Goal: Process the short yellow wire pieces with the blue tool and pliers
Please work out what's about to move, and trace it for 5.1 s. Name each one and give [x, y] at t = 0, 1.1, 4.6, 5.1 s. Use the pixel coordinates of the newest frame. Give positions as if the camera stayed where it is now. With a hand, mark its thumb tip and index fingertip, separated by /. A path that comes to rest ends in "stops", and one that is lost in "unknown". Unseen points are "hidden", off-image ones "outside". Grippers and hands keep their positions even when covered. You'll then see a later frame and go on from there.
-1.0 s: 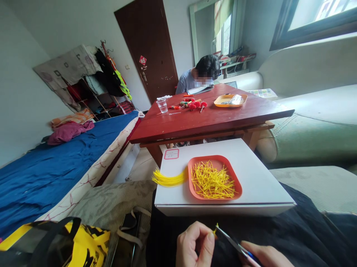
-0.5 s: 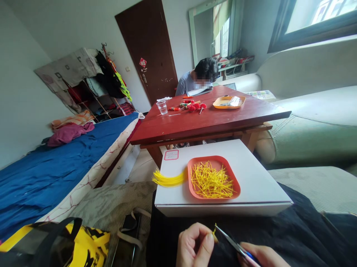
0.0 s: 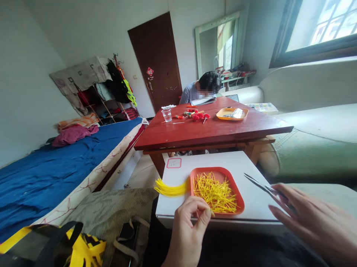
pink-handled pliers: [276, 196] [243, 185] [251, 185] [251, 185]
left hand: [211, 211]/[213, 223] [182, 198]/[183, 210] [232, 247]/[226, 263] [233, 250]/[230, 266]
right hand: [268, 206]/[264, 195] [231, 189]/[229, 198] unknown

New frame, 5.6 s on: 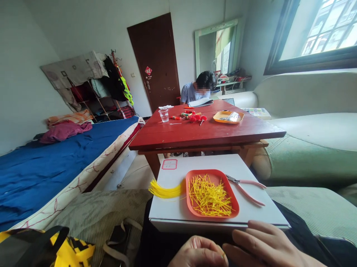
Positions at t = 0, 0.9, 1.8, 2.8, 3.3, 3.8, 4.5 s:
blue-handled needle tool: hidden hidden [235, 230] hidden hidden [216, 229] [216, 236]
short yellow wire piece: hidden [212, 236] [216, 239] [210, 236] [208, 234] [207, 218] [208, 231]
left hand: [223, 262]/[223, 266] [210, 242]/[214, 246] [220, 250]/[219, 244] [211, 236]/[210, 244] [207, 232]/[207, 243] [202, 221]/[206, 232] [209, 236]/[206, 244]
right hand: outside/[230, 255] [256, 251]/[230, 250] [217, 250]/[227, 253] unknown

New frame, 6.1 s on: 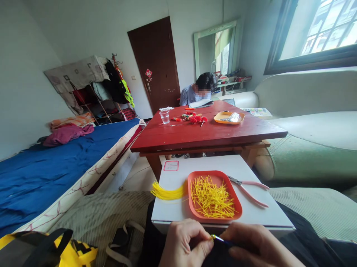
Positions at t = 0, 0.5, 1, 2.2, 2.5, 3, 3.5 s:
short yellow wire piece: [213, 237] [212, 244] [205, 229] [215, 247] stops
left hand: [211, 241]/[214, 252] [201, 244]/[204, 258] [207, 235]/[199, 245] [222, 258]/[223, 258] [223, 243]/[217, 259] [221, 247]/[218, 259] [222, 247]/[217, 258]

